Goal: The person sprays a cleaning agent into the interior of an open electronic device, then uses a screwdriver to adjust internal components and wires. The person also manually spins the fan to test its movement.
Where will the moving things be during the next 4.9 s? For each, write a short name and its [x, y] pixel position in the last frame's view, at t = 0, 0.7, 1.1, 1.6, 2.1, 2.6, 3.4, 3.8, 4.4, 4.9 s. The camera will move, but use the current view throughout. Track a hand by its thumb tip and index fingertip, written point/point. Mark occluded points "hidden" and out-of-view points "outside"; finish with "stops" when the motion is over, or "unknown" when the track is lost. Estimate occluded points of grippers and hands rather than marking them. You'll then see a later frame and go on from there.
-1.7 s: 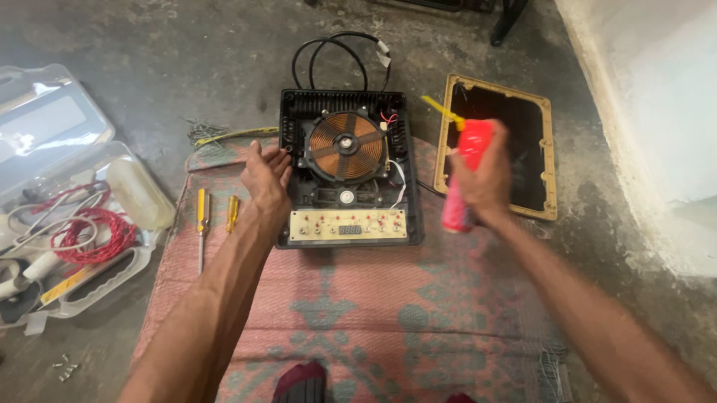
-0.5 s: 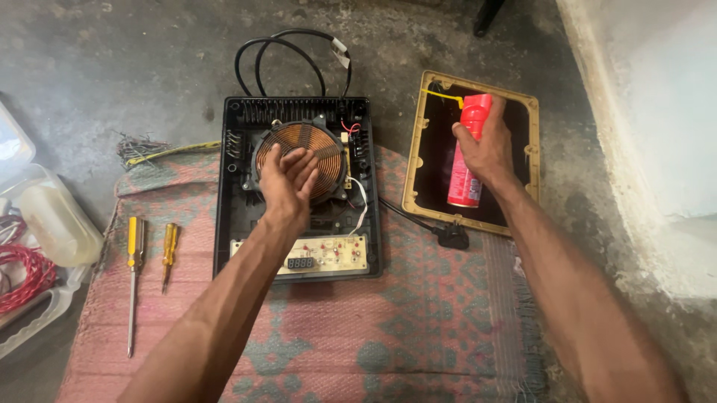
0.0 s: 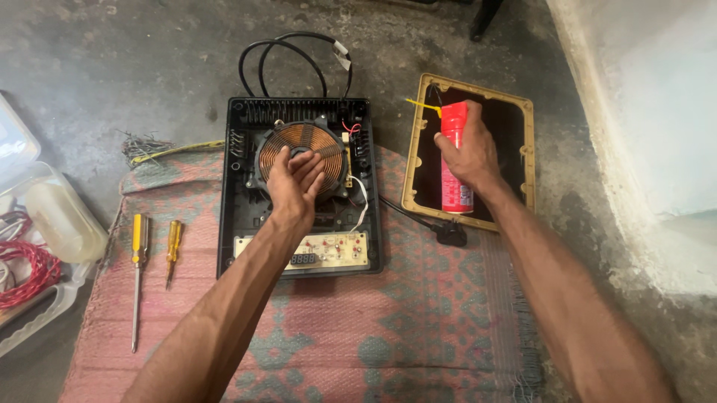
red spray can with yellow straw: [455, 158] [484, 248] [502, 283] [568, 312] [516, 309] [469, 308] [396, 307] [341, 282] [342, 313] [348, 284]
left hand: [283, 150]/[309, 152] [287, 149]/[314, 153] [306, 148]/[331, 152] [312, 146]/[336, 149] [237, 139]/[269, 141] [198, 155]/[233, 153] [175, 159]/[213, 158] [156, 191]/[202, 189] [159, 185]/[205, 185] [162, 181]/[206, 183]
right hand: [439, 134]/[464, 103] [458, 229]/[478, 193] [479, 260]/[505, 222] [557, 281]/[594, 261] [496, 288]/[523, 251] [442, 289]/[458, 246] [361, 293]/[366, 249] [308, 269]/[312, 220] [305, 306]/[304, 255] [314, 272]/[322, 225]

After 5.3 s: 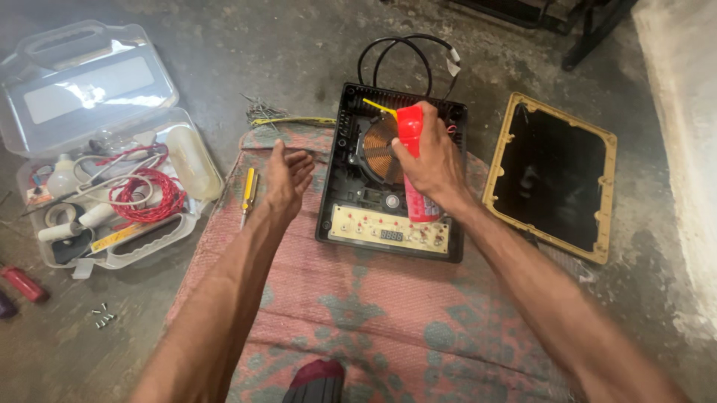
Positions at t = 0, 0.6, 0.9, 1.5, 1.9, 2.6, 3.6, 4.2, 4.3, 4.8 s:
red spray can with yellow straw: [417, 165] [446, 158] [507, 180] [501, 228] [499, 228] [466, 240] [465, 240] [442, 245] [427, 238] [417, 223]
left hand: [278, 144]/[304, 154] [285, 138]/[312, 146] [298, 133]/[323, 140] [310, 133]/[334, 142] [313, 136]/[333, 146] [309, 141]/[329, 152] [309, 139]/[330, 150] [301, 134]/[324, 145] [299, 133]/[322, 145] [292, 133]/[318, 144]
right hand: [397, 141]/[419, 106] [428, 133]/[454, 100] [488, 155]/[515, 127] [488, 203]/[510, 179] [487, 200]/[509, 178] [459, 256]/[458, 228] [456, 258]/[458, 229] [430, 261]/[433, 232] [420, 256]/[418, 226] [409, 237]/[406, 209]

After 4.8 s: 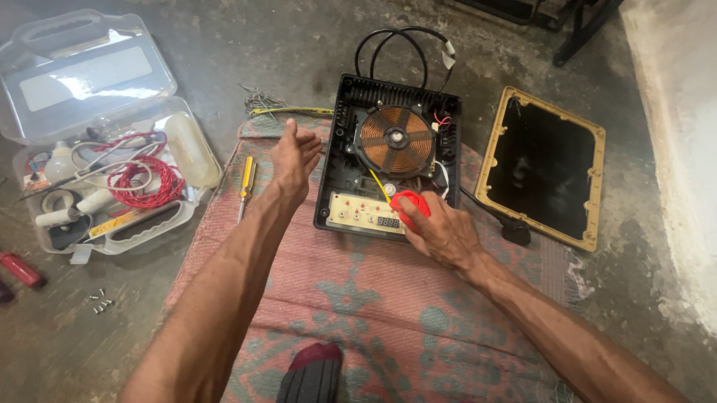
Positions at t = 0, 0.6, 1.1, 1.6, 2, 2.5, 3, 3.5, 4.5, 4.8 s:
red spray can with yellow straw: [411, 210] [412, 213] [414, 219] [498, 228] [506, 183] [552, 193] [614, 213] [659, 281] [575, 200] [474, 159]
left hand: [289, 122]/[314, 135] [289, 123]/[312, 135] [292, 123]/[315, 135] [309, 123]/[330, 136] [315, 128]/[337, 138] [354, 132]/[375, 143] [465, 165]/[480, 183] [496, 186]/[500, 205] [459, 178]/[471, 197] [427, 183]/[441, 201]
right hand: [403, 225]/[400, 196] [404, 227]/[400, 202] [407, 233]/[403, 207] [476, 206]/[499, 177] [489, 161]/[520, 134] [539, 183]/[595, 163] [594, 205]/[647, 202] [641, 265]/[700, 281] [546, 189]/[602, 148] [447, 147]/[470, 102]

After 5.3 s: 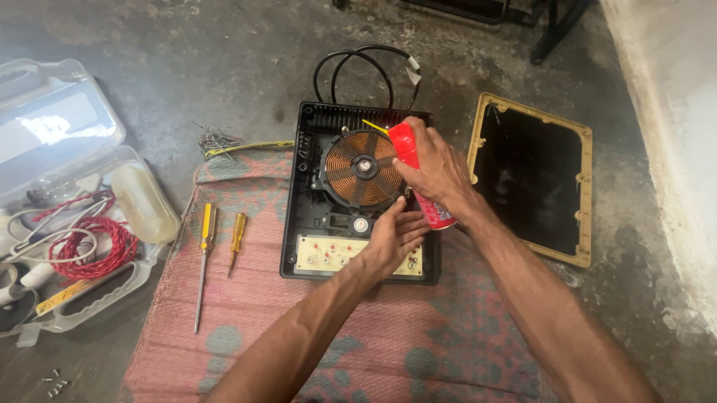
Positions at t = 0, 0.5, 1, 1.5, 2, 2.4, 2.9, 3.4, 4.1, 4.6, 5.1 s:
red spray can with yellow straw: [420, 177] [421, 171] [456, 167] [561, 199] [623, 258] [646, 283] [641, 287] [634, 282] stops
left hand: [399, 199]/[422, 214] [401, 198]/[425, 214] [405, 199]/[427, 214] [410, 204]/[428, 218] [416, 207]/[430, 221] [418, 208]/[431, 223] [413, 205]/[427, 218] [370, 179]/[390, 191] [260, 170]/[285, 172] [257, 173]/[281, 174] [242, 176]/[264, 178]
right hand: [396, 161]/[411, 120] [399, 156]/[413, 112] [438, 151]/[473, 109] [547, 188]/[604, 180] [616, 246]/[680, 256] [635, 268]/[703, 284] [630, 268]/[703, 284] [532, 223]/[589, 196] [424, 192]/[437, 173] [416, 192]/[427, 174] [383, 179]/[389, 160]

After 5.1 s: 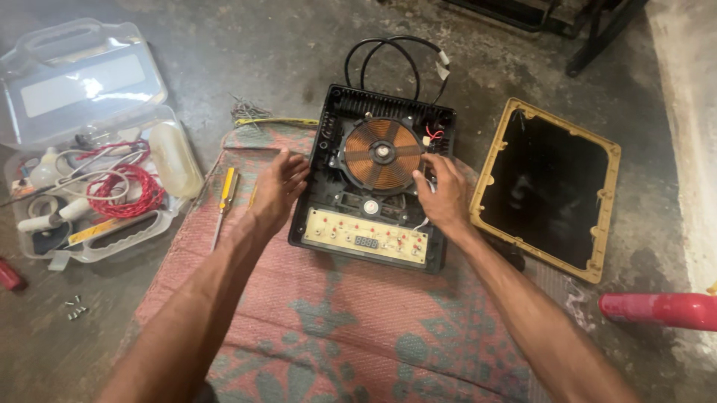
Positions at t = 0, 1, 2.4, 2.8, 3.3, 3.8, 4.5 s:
small amber tester screwdriver: [253, 196] [253, 196] [331, 201] [358, 198] [315, 192] [278, 193] [287, 194]
left hand: [283, 152]/[301, 158] [243, 175]/[247, 170] [325, 208]/[333, 195] [334, 202]/[339, 193] [305, 174]/[305, 169] [276, 164]/[282, 161] [287, 165]/[287, 161]
right hand: [415, 172]/[423, 155] [335, 169]/[341, 154] [354, 189]/[355, 188] [384, 194]/[385, 189] [329, 215]/[334, 197] [277, 210]/[287, 197] [290, 212]/[295, 196]

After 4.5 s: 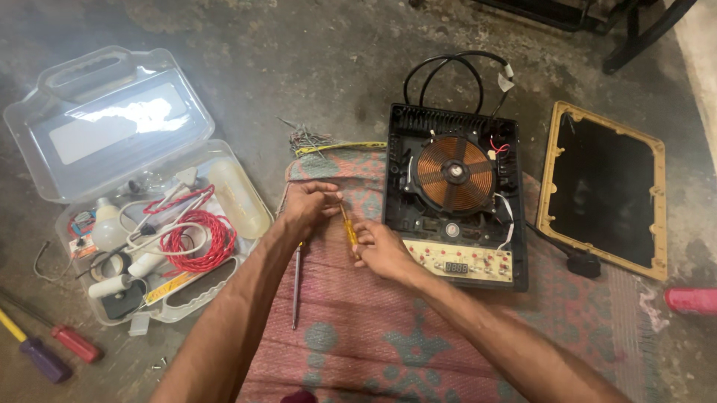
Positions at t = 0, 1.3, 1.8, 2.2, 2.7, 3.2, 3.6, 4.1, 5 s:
small amber tester screwdriver: [350, 229] [347, 229] [343, 232] [351, 244] stops
long yellow-handled screwdriver: [298, 269] [300, 264] [325, 257] [448, 244] [530, 202] [543, 183] [521, 140] [494, 122] [487, 123]
left hand: [337, 195]/[335, 190] [301, 197]/[305, 185] [333, 198]/[327, 193] [409, 141]/[408, 135] [377, 178]/[381, 175] [382, 201]/[386, 193] [390, 196]/[391, 185] [389, 195]/[389, 186] [383, 192]/[385, 176]
right hand: [357, 248]/[355, 228] [359, 255]/[353, 235] [355, 249]/[353, 234] [400, 182]/[396, 171] [483, 156]/[486, 148] [503, 152]/[511, 136] [476, 132]/[487, 117] [451, 148]/[467, 128] [438, 151]/[451, 132]

